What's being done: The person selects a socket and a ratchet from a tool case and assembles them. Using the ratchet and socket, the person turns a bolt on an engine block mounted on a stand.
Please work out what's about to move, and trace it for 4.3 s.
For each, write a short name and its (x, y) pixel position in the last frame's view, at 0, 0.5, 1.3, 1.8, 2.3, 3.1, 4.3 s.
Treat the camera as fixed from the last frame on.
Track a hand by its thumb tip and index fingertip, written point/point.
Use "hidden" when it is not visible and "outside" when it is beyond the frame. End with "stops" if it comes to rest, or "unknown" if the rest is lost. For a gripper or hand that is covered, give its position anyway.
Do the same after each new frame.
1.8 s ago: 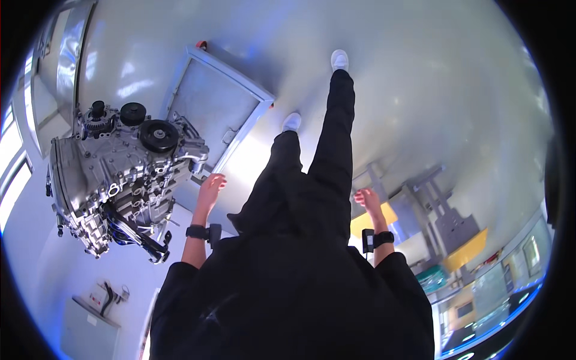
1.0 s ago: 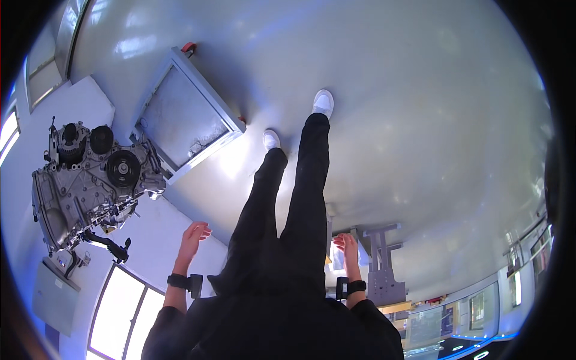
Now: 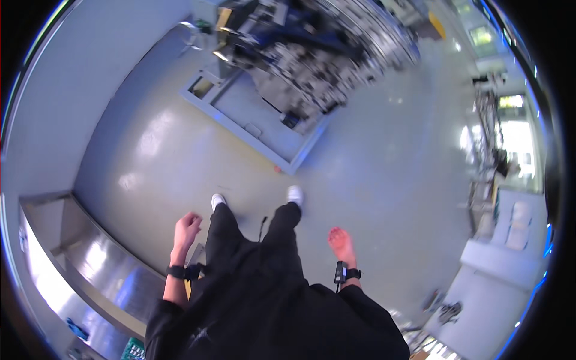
metal handwheel with crank: (192, 36) (192, 36) (192, 36) (192, 36) (192, 36) (192, 36) (185, 60)
engine block: (320, 49) (320, 49) (320, 49) (320, 49) (320, 49) (320, 49) (339, 49)
left hand: (201, 218)/(202, 219) (129, 199)/(131, 201) (85, 141)/(87, 144) (96, 84)/(96, 88) (154, 9)/(153, 12) outside (208, 2)/outside
right hand: (342, 229)/(337, 228) (244, 111)/(245, 114) (214, 13)/outside (204, 15)/outside (199, 12)/(221, 1) (165, 55)/(172, 63) (184, 60)/(181, 68)

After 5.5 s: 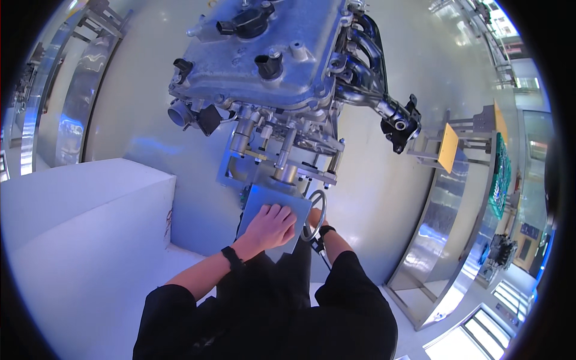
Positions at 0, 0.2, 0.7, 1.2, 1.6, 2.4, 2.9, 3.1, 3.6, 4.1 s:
metal handwheel with crank: hidden hidden hidden hidden hidden (313, 213) (307, 220) (308, 216) (302, 223) (301, 222)
engine block: hidden hidden hidden hidden hidden (286, 26) (280, 31) (276, 31) (259, 44) (260, 48)
left hand: (290, 224)/(289, 219) (289, 224)/(291, 214) (292, 223)/(300, 202) (308, 214)/(300, 199) (309, 213)/(302, 199) (308, 209)/(300, 196) (303, 211)/(295, 200) stops

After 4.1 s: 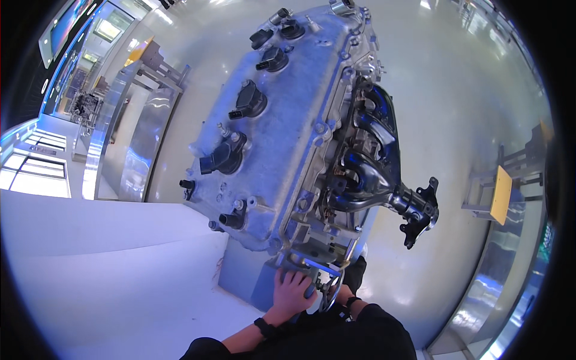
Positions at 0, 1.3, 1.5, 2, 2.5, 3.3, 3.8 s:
metal handwheel with crank: (331, 291) (331, 289) (332, 289) (332, 284) (327, 281) (333, 283) (338, 278)
engine block: (284, 130) (299, 114) (295, 113) (291, 118) (293, 114) (300, 115) (307, 103)
right hand: (327, 294)/(330, 293) (337, 297)/(342, 295) (334, 300)/(338, 298) (324, 307)/(328, 308) (323, 291)/(328, 291) (332, 277)/(335, 274) (345, 272)/(350, 271)

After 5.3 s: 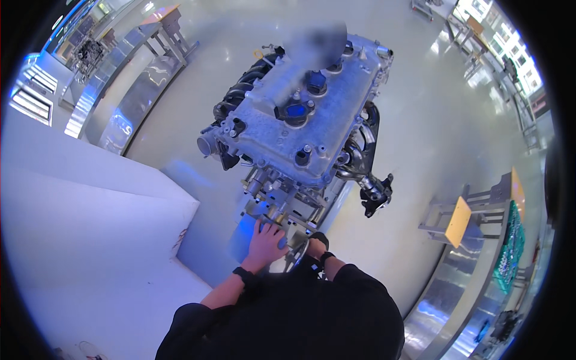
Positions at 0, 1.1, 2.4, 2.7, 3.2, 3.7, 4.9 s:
engine block: (301, 108) (312, 101) (322, 112) stops
left hand: (286, 247)/(283, 234) (288, 243)/(284, 229) (279, 221)/(282, 202) (386, 278)/(384, 274) (460, 278)/(459, 276) (499, 245)/(500, 243) (513, 238)/(513, 238)
right hand: (305, 246)/(308, 246) (294, 275)/(291, 274) (301, 340)/(297, 340) (380, 334)/(377, 333) (435, 321)/(432, 320) (460, 321)/(457, 321) (493, 291)/(493, 291)

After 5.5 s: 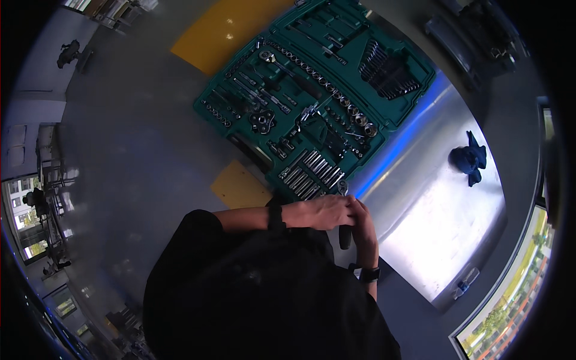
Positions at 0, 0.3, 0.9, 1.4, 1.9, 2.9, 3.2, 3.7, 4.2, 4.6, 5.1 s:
ratchet wrench with black handle: (345, 214) (347, 197) (361, 214) (349, 200) (357, 210) (278, 352) outside outside outside outside outside
chrome socket: hidden hidden hidden (290, 55) (341, 183) (265, 350) outside outside outside outside outside
left hand: (340, 219)/(353, 220) (336, 190)/(346, 186) (281, 52)/(279, 51) (290, 56)/(290, 56) (334, 181)/(339, 176) (261, 352)/(260, 348) outside outside outside outside outside
right hand: (355, 195)/(342, 198) (358, 185)/(349, 184) (374, 206)/(366, 204) (364, 188)/(347, 195) (370, 190)/(351, 193) (267, 352)/(277, 349) outside outside outside outside outside

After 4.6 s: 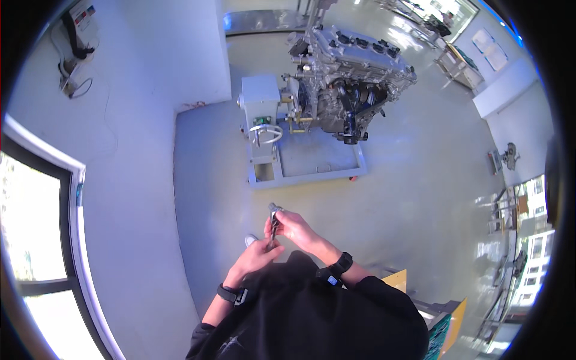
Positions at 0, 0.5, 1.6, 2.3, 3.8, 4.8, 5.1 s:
ratchet wrench with black handle: (273, 229) (227, 200) (227, 66) (303, 32) (244, 67) (278, 248) (327, 290)
chrome socket: (273, 210) (243, 188) (242, 63) (318, 33) (254, 71) (275, 260) (324, 298)
left hand: (282, 247)/(278, 253) (229, 207)/(225, 213) (221, 69)/(215, 73) (296, 34)/(293, 35) (237, 64)/(231, 63) (283, 254)/(271, 252) (334, 293)/(325, 293)
right hand: (279, 211)/(268, 223) (241, 185)/(245, 184) (247, 89)/(247, 90) (251, 96)/(252, 96) (245, 70)/(257, 71) (274, 262)/(277, 254) (326, 298)/(325, 291)

